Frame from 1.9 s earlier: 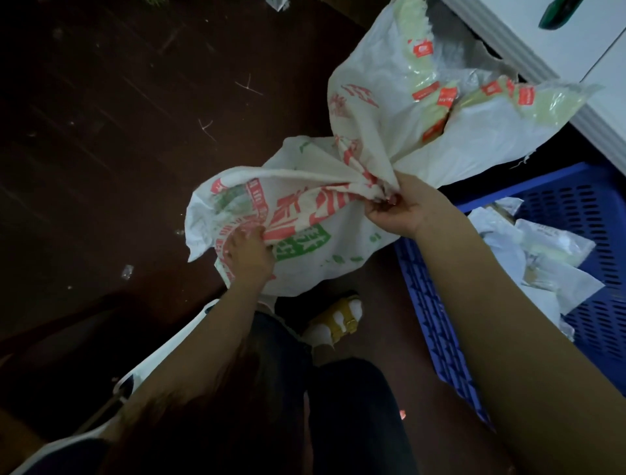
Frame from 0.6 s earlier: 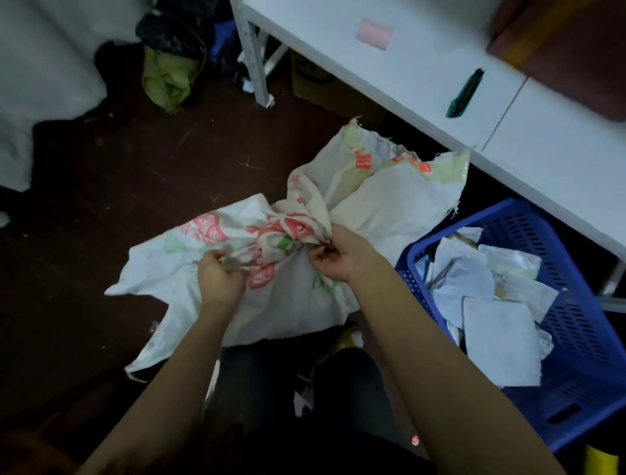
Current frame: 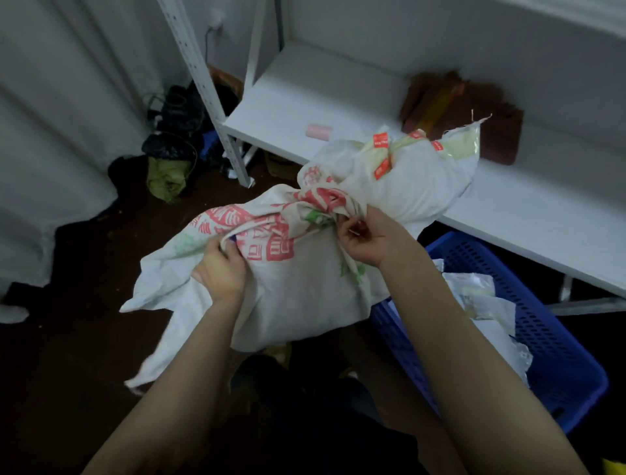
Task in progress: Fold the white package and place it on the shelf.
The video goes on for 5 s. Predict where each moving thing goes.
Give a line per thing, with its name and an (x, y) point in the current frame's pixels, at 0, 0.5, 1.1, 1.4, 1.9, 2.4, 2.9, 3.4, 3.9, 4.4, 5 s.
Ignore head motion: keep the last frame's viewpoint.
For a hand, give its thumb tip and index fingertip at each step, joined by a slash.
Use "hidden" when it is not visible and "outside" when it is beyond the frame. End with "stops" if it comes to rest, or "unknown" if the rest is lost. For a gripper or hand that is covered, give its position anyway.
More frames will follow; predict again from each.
white woven sack with red and green print: (303, 250) (417, 242) (521, 318) (508, 317) (495, 304) (514, 290) (583, 274) outside outside outside (616, 407)
left hand: (221, 240)/(224, 245) (362, 139)/(368, 150) (592, 225)/(572, 232) (562, 257)/(541, 256) (460, 230)/(421, 199) (480, 215)/(484, 214) (589, 215)/(607, 213) (619, 303)/outside outside (612, 331)/outside outside
right hand: (342, 204)/(340, 201) (526, 209)/(515, 207) (578, 343)/(596, 356) (579, 368)/(589, 386) (587, 374)/(606, 392) (581, 329)/(595, 342) (614, 333)/(600, 333) outside outside/(603, 318) outside outside

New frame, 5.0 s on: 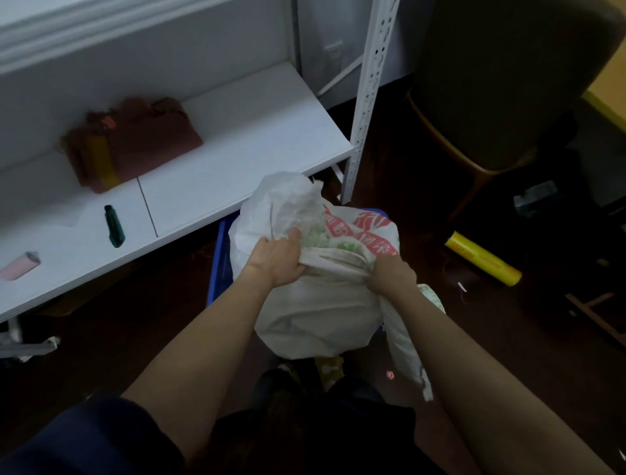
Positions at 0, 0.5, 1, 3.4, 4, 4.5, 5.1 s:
white woven sack with red and green print: (318, 274) (277, 271) (275, 235) (273, 226) (280, 214) (297, 207) (236, 153)
left hand: (309, 258)/(294, 235) (246, 297)/(242, 292) (247, 219)/(246, 218) (217, 215)/(216, 207) (235, 172)/(224, 155) (251, 224)/(242, 216) (96, 11)/outside
right hand: (374, 278)/(381, 266) (298, 228)/(282, 224) (295, 162)/(287, 153) (284, 93)/(266, 90) (343, 63)/(329, 58) (358, 38)/(330, 44) outside

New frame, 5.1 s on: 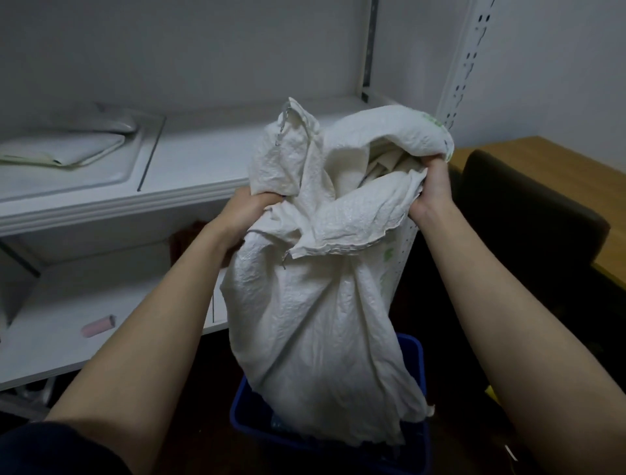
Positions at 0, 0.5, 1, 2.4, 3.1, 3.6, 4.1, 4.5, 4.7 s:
white woven sack with red and green print: (328, 269) (314, 271) (310, 275) (338, 222) (293, 179) (67, 156) outside outside outside
left hand: (284, 198)/(286, 193) (282, 178)/(283, 174) (291, 190)/(291, 184) (323, 177)/(315, 167) (258, 125)/(256, 136) outside outside outside outside
right hand: (408, 142)/(395, 145) (384, 145)/(373, 147) (345, 163)/(354, 156) (391, 121)/(388, 119) (319, 19)/(313, 15) outside outside outside outside

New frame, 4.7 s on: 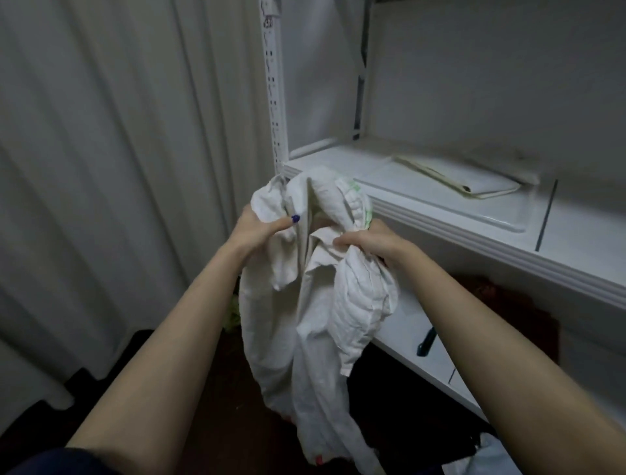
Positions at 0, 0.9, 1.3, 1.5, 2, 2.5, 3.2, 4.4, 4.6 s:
white woven sack with red and green print: (313, 309) (334, 326) (332, 340) (342, 351) (343, 356) (322, 361) (335, 347) (309, 317) (305, 319)
left hand: (294, 217)/(283, 207) (210, 242)/(208, 237) (209, 232)/(216, 250) (240, 258)/(233, 250) (206, 266)/(194, 286) (248, 280)/(225, 257) (286, 252)/(290, 260) (240, 192)/(245, 201) (237, 190)/(238, 209)
right hand: (336, 239)/(340, 227) (479, 284)/(482, 285) (491, 269)/(497, 284) (472, 263)/(482, 287) (448, 263)/(461, 276) (406, 262)/(412, 273) (416, 254)/(411, 239) (365, 256)/(395, 247) (366, 254)/(381, 254)

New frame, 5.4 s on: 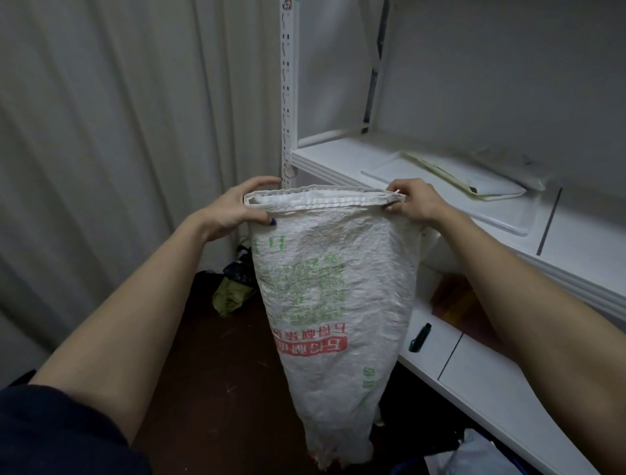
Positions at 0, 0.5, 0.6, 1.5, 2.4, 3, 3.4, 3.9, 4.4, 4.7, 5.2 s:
white woven sack with red and green print: (333, 309) (327, 309) (317, 304) (250, 197) (278, 421) (268, 447) (269, 406) (269, 374) (265, 361) (268, 359) (277, 382)
left hand: (276, 228)/(284, 188) (264, 215)/(250, 208) (257, 213)/(242, 207) (164, 118)/(167, 89) outside outside (217, 455)/(219, 453) (222, 352)/(224, 350) (220, 337)/(208, 326) (222, 362)/(209, 349) (245, 405)/(233, 404)
right hand: (385, 209)/(382, 201) (384, 218)/(396, 209) (377, 220)/(385, 218) (318, 126)/(298, 107) (353, 420)/(353, 426) outside (329, 399)/(327, 398) (305, 330)/(310, 333) (287, 306)/(292, 308) (286, 308)/(290, 297) (306, 362)/(315, 353)

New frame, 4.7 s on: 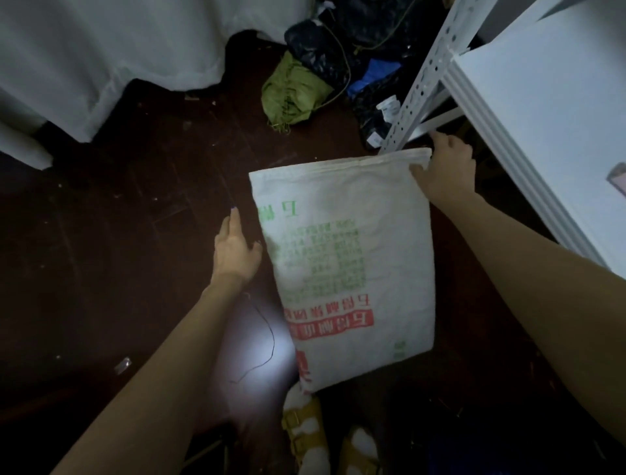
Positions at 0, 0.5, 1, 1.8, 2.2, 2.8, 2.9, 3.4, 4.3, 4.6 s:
white woven sack with red and green print: (347, 264) (348, 286) (348, 286) (364, 333) outside hidden hidden hidden hidden outside
left hand: (254, 245)/(232, 211) (289, 308)/(272, 295) (304, 278)/(293, 281) (230, 377)/(211, 354) outside unknown
right hand: (416, 166)/(433, 139) (410, 272)/(428, 257) (371, 262)/(385, 262) (518, 303)/(498, 312) outside unknown

